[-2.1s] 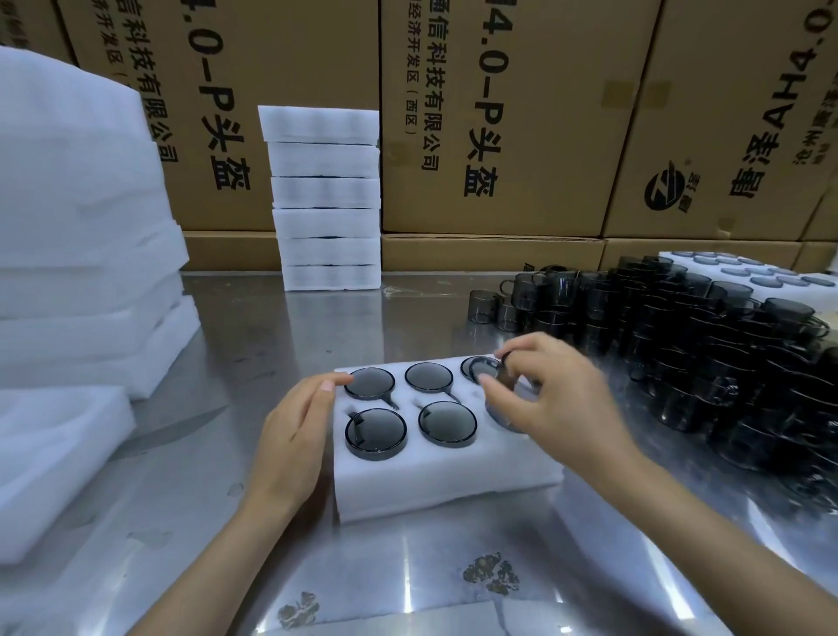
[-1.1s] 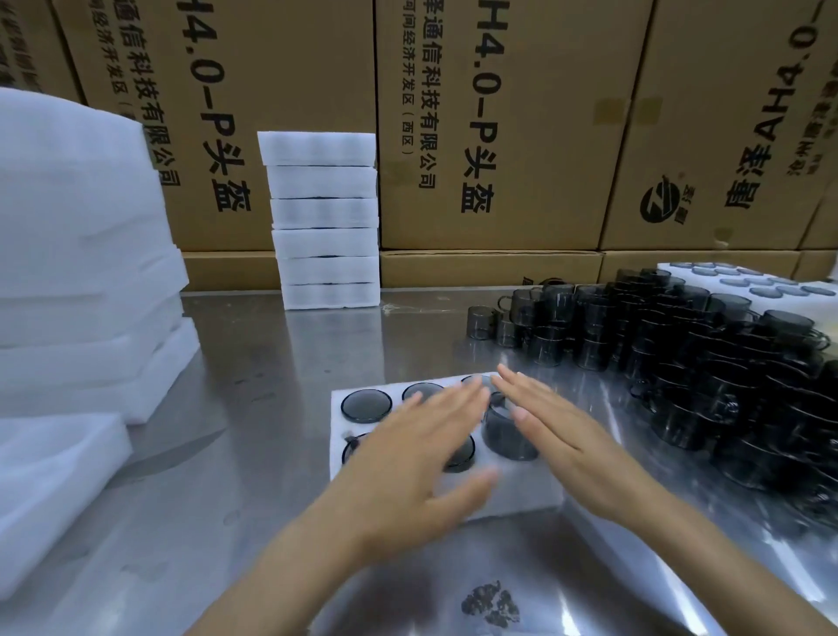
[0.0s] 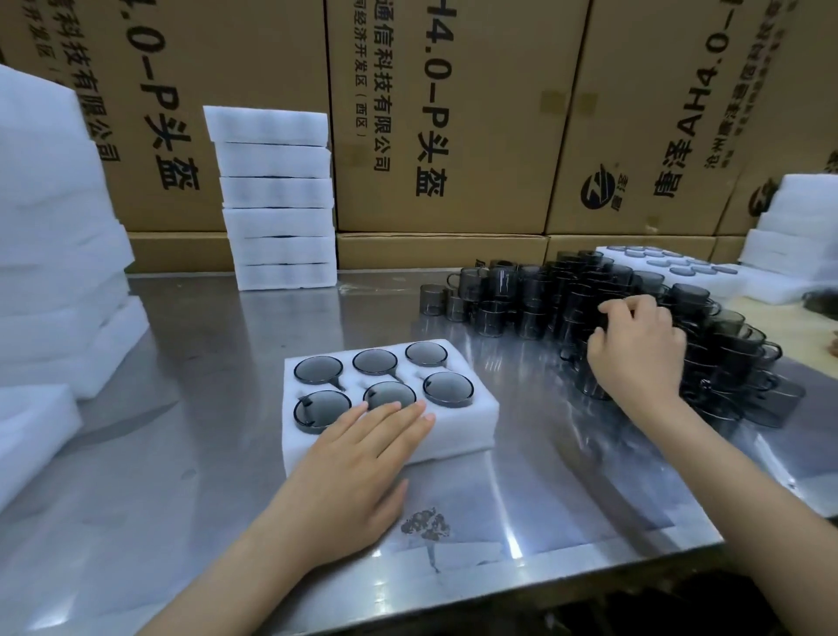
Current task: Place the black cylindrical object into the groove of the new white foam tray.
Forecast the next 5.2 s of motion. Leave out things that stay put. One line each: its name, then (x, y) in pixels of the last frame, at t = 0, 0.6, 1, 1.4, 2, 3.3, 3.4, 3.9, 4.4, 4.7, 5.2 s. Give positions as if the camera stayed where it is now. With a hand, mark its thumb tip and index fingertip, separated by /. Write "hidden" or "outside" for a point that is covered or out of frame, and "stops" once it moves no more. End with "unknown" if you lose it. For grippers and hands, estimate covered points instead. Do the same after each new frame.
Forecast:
white foam tray: (389, 409) (389, 409) (389, 409) (389, 409) (365, 393) (380, 280) (380, 279) (376, 273) (377, 265) stops
dark glass cup: (448, 389) (448, 389) (448, 389) (448, 389) (422, 375) (412, 277) (412, 275) (406, 266) (403, 259) stops
left hand: (401, 484)/(421, 423) (383, 473)/(406, 414) (390, 459)/(402, 412) (405, 457)/(400, 388) (322, 450)/(274, 359) (332, 304)/(339, 279) (333, 301)/(338, 277) (339, 288)/(342, 272) (352, 290)/(347, 272) stops
right hand: (605, 333)/(610, 312) (613, 344)/(619, 322) (592, 349)/(604, 327) (430, 392)/(426, 366) (416, 425)/(440, 359) (416, 298)/(423, 275) (415, 296)/(424, 274) (416, 284)/(416, 264) (396, 284)/(401, 264) (386, 282)/(396, 258) (379, 285)/(378, 276)

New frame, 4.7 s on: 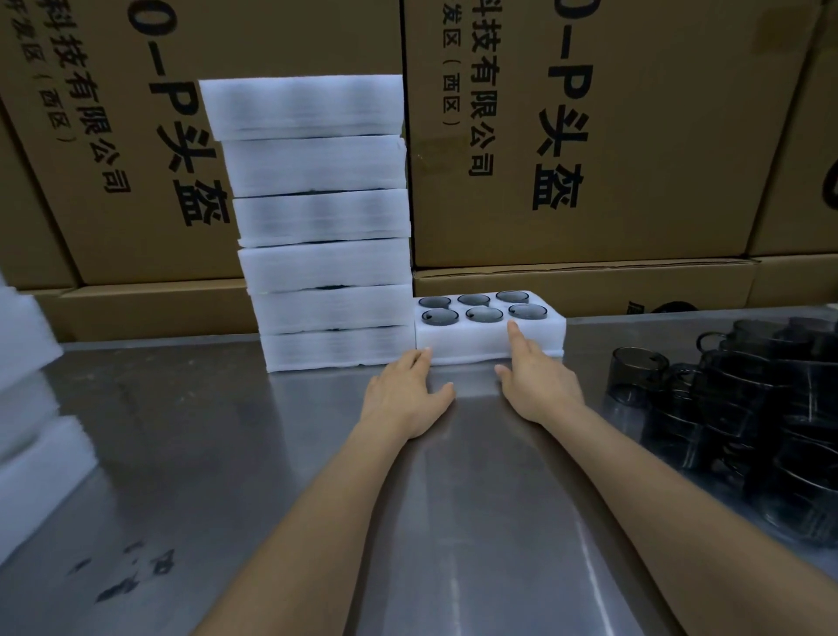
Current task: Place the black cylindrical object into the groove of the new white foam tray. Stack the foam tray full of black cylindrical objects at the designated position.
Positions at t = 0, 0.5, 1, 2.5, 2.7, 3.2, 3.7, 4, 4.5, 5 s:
left hand: (450, 378)/(429, 340) (451, 374)/(424, 339) (424, 371)/(386, 357) unknown
right hand: (499, 358)/(515, 314) (487, 362)/(482, 342) (539, 352)/(562, 336) outside outside outside outside outside outside outside

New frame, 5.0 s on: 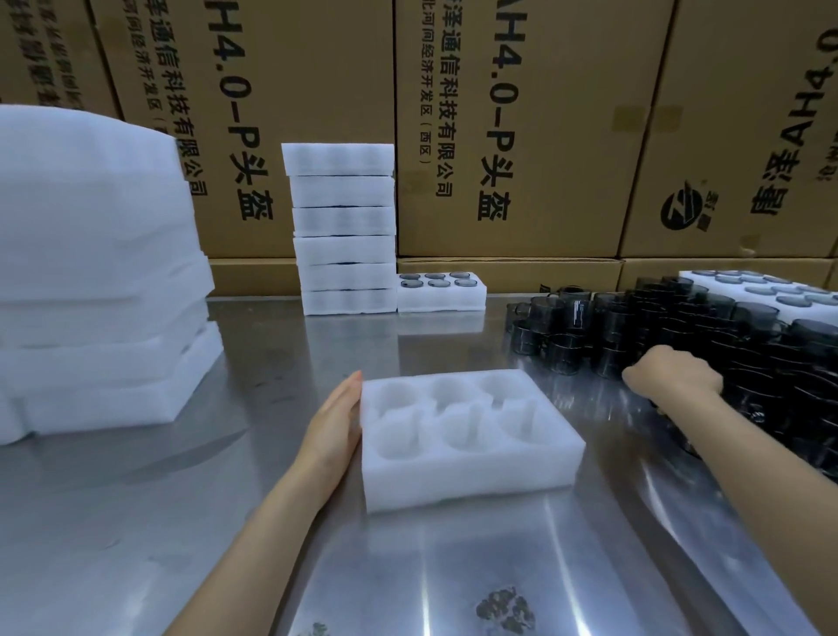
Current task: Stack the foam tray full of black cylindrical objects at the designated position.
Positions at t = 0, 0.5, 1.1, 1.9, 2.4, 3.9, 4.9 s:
dark glass cup: hidden (613, 379) (390, 381) (394, 396) (402, 392) stops
dark glass cup: hidden hidden hidden hidden hidden (550, 315) (473, 324)
left hand: (362, 385)/(364, 375) (362, 403)/(361, 374) (370, 403)/(366, 379) (366, 406)/(367, 380) (370, 395)/(387, 358) (387, 423)/(386, 359) (390, 422)/(391, 362)
right hand: (634, 374)/(659, 376) (619, 357)/(615, 343) (386, 359)/(378, 344) (384, 383)/(377, 385) (428, 390)/(403, 362) (544, 336)/(539, 313) (479, 344)/(484, 325)

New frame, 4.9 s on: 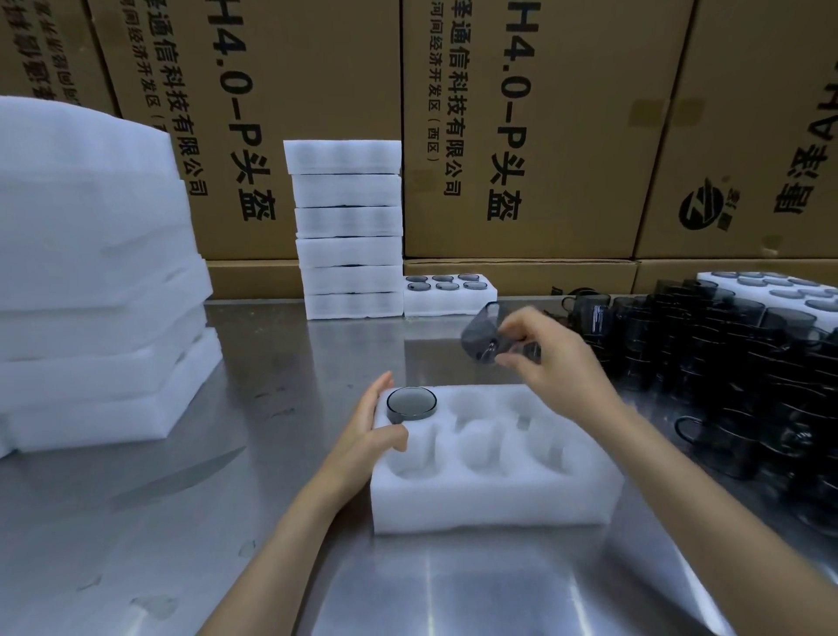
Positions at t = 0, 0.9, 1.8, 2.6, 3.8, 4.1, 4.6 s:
dark glass cup: (490, 334) (471, 390) (473, 406) stops
dark glass cup: hidden hidden hidden (592, 366) (545, 359) (539, 380) (537, 396)
left hand: (400, 444)/(400, 374) (401, 445)/(399, 374) (437, 422)/(467, 371) (377, 383)/(392, 364) (383, 382)/(397, 373) (396, 388)/(400, 373) (406, 392)/(408, 356)
right hand: (497, 356)/(503, 336) (476, 405)/(472, 393) (505, 412)/(468, 371) (582, 365)/(573, 347) (547, 379)/(539, 362) (542, 385)/(528, 381) (549, 391)/(520, 374)

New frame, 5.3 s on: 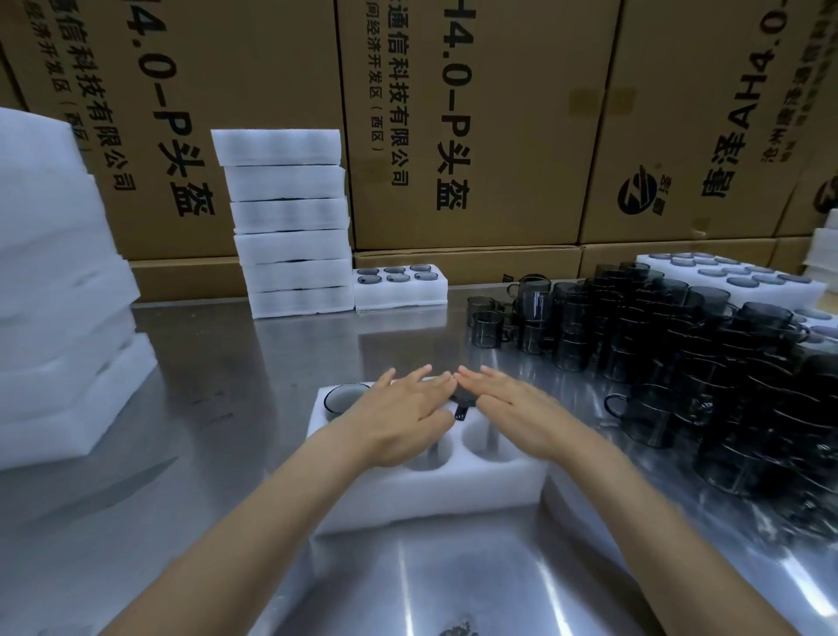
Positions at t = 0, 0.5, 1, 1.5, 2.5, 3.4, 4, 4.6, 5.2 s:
dark glass cup: hidden hidden (672, 346) (578, 323) (341, 404) (338, 431) (346, 438) (342, 439) (343, 445)
left hand: (440, 406)/(455, 370) (370, 385)/(377, 361) (309, 394)/(329, 381) (308, 399)/(324, 383) (380, 424)/(327, 382) (376, 462)/(335, 414) (378, 457)/(340, 417) (380, 457)/(331, 428) (371, 473)/(328, 397)
right hand: (479, 393)/(450, 368) (574, 353)/(571, 325) (652, 377)/(660, 341) (587, 351)/(563, 290) (339, 404)/(342, 365) (393, 356)/(360, 366) (389, 366)/(356, 380) (392, 382)/(353, 388) (378, 421)/(347, 399)

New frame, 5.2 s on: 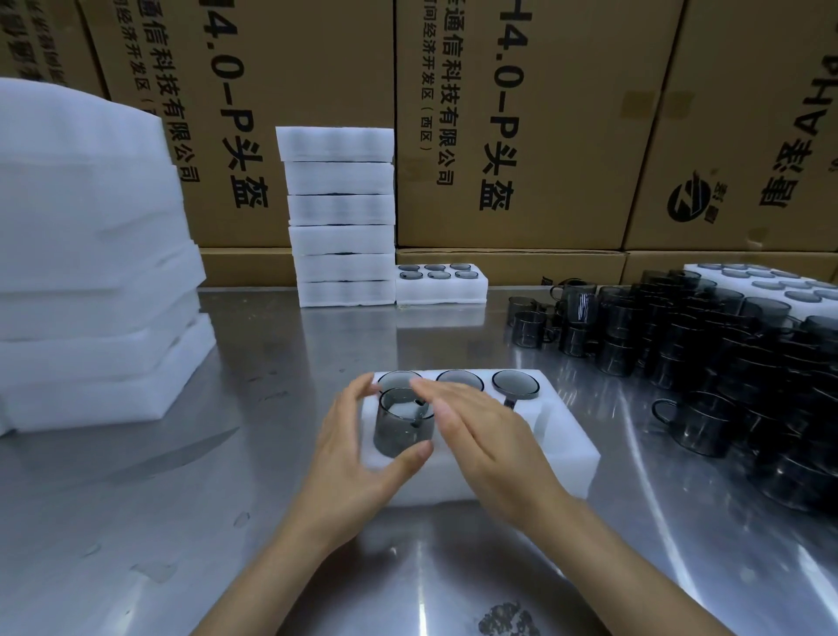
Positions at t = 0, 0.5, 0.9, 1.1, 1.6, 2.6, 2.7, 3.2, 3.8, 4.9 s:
dark glass cup: (702, 424) (702, 424) (702, 424) (702, 424) (678, 425) (635, 428) (623, 426) (618, 377) (475, 417) (476, 422)
left hand: (431, 450)/(390, 378) (384, 482)/(395, 430) (412, 472)/(403, 406) (418, 477)/(410, 418) (413, 482)/(386, 389) (406, 492)/(379, 393) (406, 492)/(381, 392) (404, 494)/(382, 398) (401, 493)/(382, 401) (467, 472)/(464, 380)
right hand: (439, 402)/(406, 381) (408, 447)/(381, 423) (404, 445)/(398, 401) (405, 443)/(401, 404) (668, 416)/(685, 384) (594, 413)/(643, 390) (593, 415)/(623, 377) (597, 381)/(630, 346) (470, 428)/(468, 362) (492, 436)/(477, 378)

